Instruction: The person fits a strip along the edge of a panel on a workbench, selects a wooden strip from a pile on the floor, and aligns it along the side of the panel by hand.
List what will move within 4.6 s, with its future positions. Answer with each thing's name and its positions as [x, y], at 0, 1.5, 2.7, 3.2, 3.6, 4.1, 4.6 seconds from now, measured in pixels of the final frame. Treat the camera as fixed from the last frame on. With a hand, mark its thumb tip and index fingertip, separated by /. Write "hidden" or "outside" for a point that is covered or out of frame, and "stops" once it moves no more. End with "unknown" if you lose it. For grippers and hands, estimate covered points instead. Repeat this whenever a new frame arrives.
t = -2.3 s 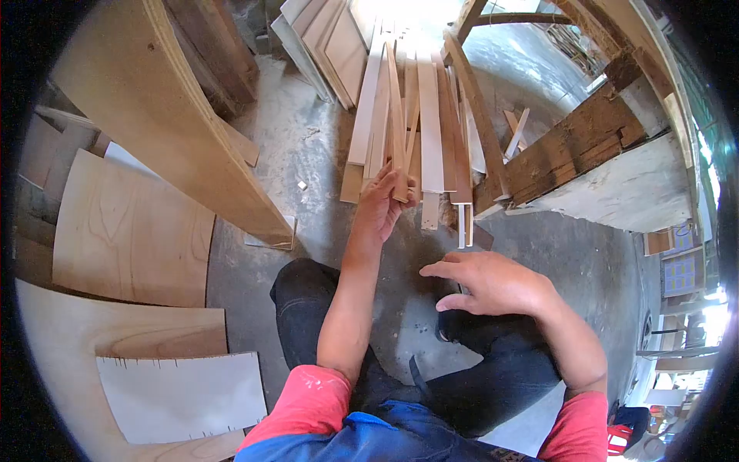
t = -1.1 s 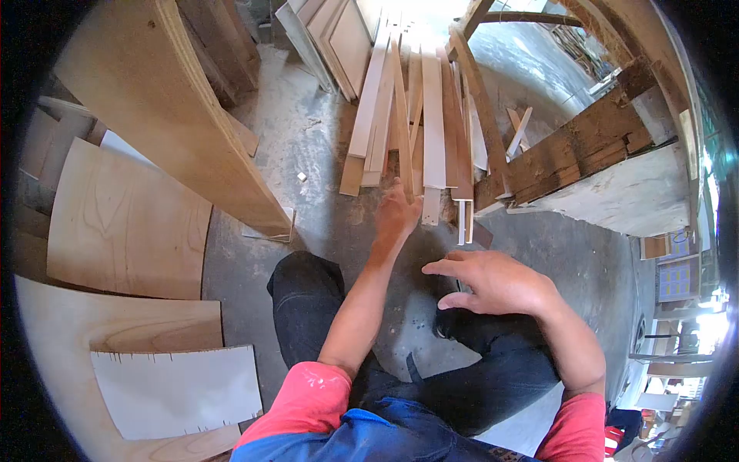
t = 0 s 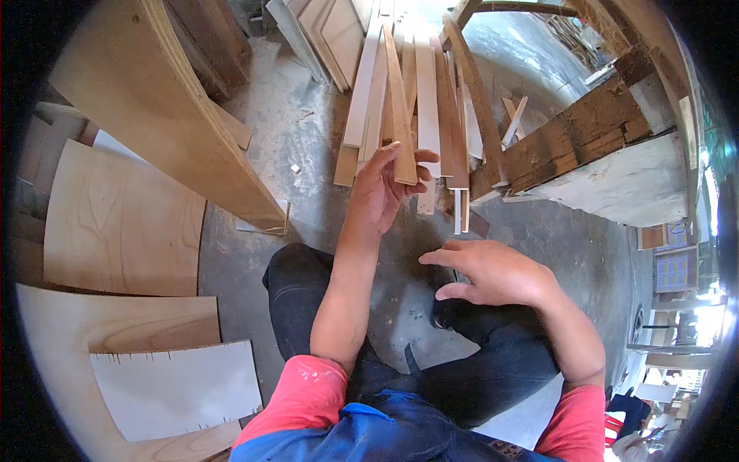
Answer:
long thin wooden strip: [396, 92] [461, 146] [555, 283] [640, 437] hidden [649, 368] [676, 335]
left hand: [392, 138]/[418, 134] [536, 301]/[539, 298] [510, 453]/[511, 425] [570, 376]/[554, 361] [648, 347]/[632, 336] [675, 291]/[668, 287] [679, 297]/[674, 300]
right hand: [443, 294]/[427, 255] [513, 272]/[513, 241] [555, 383]/[557, 374] unknown

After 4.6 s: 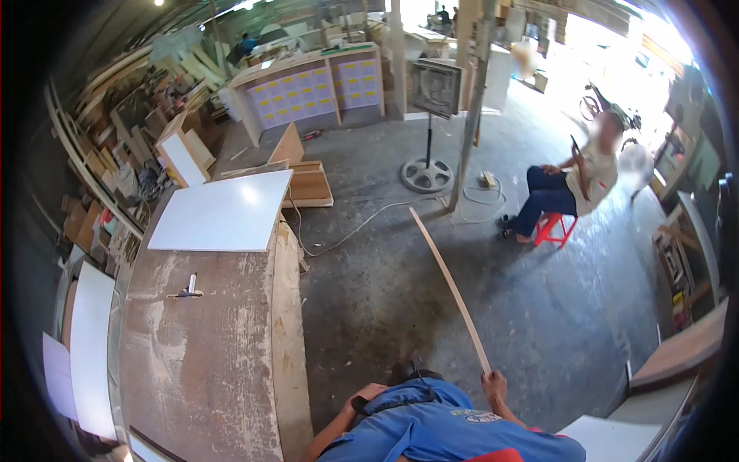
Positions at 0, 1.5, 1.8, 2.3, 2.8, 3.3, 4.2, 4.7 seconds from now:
long thin wooden strip: [455, 291] [359, 225] [359, 225] [365, 231] [374, 235] [372, 218] [354, 214] [348, 209]
left hand: [389, 390]/[393, 385] [254, 215]/[247, 209] stops
right hand: [483, 372]/[490, 374] [384, 273]/[393, 273] [382, 275]/[392, 275] [389, 284]/[394, 289] [397, 289]/[405, 292] [394, 271]/[400, 275] [384, 255]/[389, 256] [374, 248]/[381, 250]

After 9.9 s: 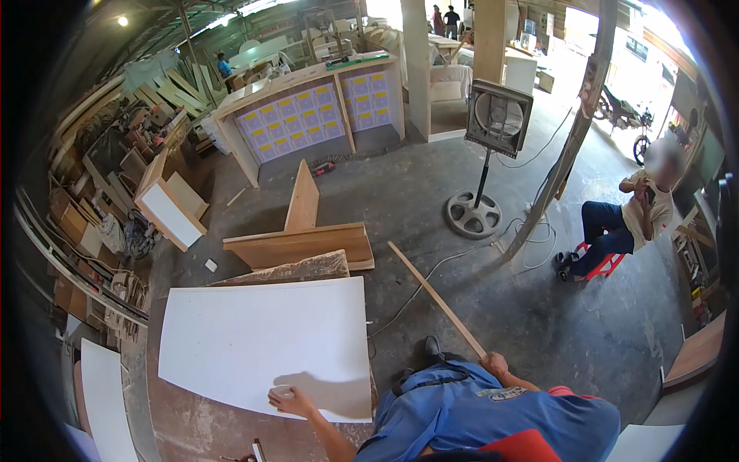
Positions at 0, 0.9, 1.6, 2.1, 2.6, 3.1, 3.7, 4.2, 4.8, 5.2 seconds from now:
long thin wooden strip: [436, 298] [358, 223] [259, 365] [254, 373] [256, 393] [262, 402] [270, 403] [263, 399] [261, 368] [268, 338]
white rectangular panel: [268, 345] [268, 345] [268, 345] [268, 345] [268, 345] [223, 410] [235, 421] [223, 414] [233, 372] [241, 357]
left hand: [292, 385]/[270, 385] [286, 393]/[269, 399] [285, 385]/[271, 395] [287, 385]/[270, 400] [273, 388]/[258, 402] [268, 397]/[259, 403] [266, 396]/[260, 404] [264, 402]/[255, 403] stops
right hand: [480, 357]/[485, 356] [439, 320]/[445, 314] [367, 368]/[364, 359] [402, 378]/[381, 364] [388, 396]/[365, 387] [385, 402]/[361, 389] [359, 405]/[361, 393] [354, 401]/[355, 390] [384, 363]/[381, 353] [391, 349]/[388, 338]

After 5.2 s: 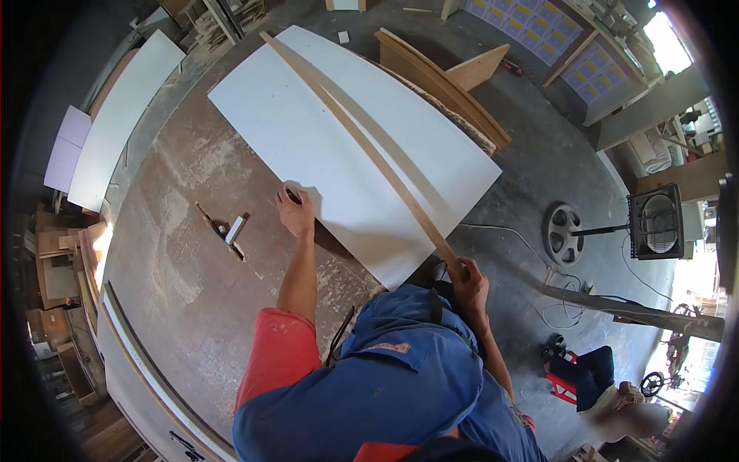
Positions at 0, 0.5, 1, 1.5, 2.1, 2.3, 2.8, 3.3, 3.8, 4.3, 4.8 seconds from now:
long thin wooden strip: [365, 143] [384, 127] [416, 94] [433, 93] [429, 104] [430, 109] [434, 115] [433, 114] [440, 103] [442, 104] [446, 111]
white rectangular panel: [352, 150] [354, 154] [350, 154] [367, 148] stops
left hand: [300, 187]/[282, 182] [300, 188]/[285, 181] [298, 187]/[284, 183] [426, 107]/[409, 96] [424, 99]/[420, 93] [425, 105]/[421, 107] [427, 103]/[423, 105] [427, 101]/[424, 101] stops
right hand: [451, 267]/[459, 257] [470, 238]/[478, 229] [493, 183]/[499, 174] [495, 169]/[496, 160] [492, 172]/[491, 163] [492, 172]/[490, 164] [493, 171]/[490, 163] [493, 170]/[490, 162] [495, 169]/[492, 160] [496, 169]/[494, 162] [508, 193]/[507, 194]

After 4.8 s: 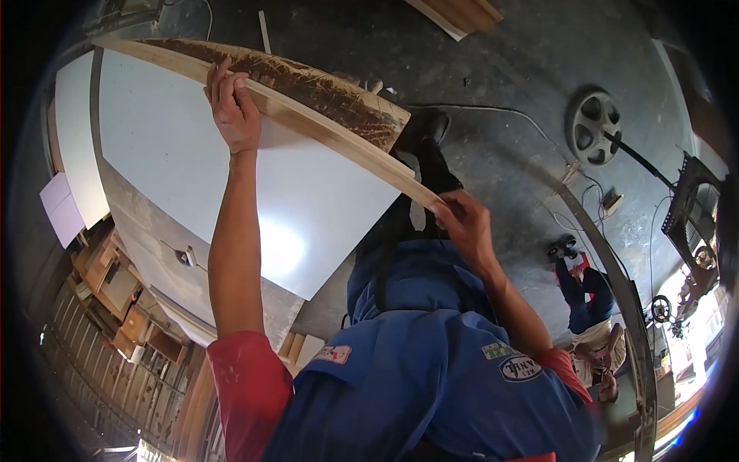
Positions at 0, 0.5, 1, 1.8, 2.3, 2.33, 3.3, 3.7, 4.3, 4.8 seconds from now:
long thin wooden strip: [271, 104] [261, 79] [255, 63] [224, 54] [223, 54] [221, 53] [209, 65] stops
left hand: [242, 77]/[248, 71] [259, 88]/[242, 73] [262, 96]/[251, 83] [265, 99]/[257, 91] [265, 98]/[255, 91] [265, 98]/[255, 92] [234, 130]/[227, 123] outside outside outside
right hand: [434, 203]/[438, 197] [405, 173]/[405, 159] [408, 165]/[408, 155] [411, 165]/[407, 155] [410, 164]/[407, 152] [410, 164]/[407, 151] [426, 167]/[426, 147] outside/[360, 444] outside outside

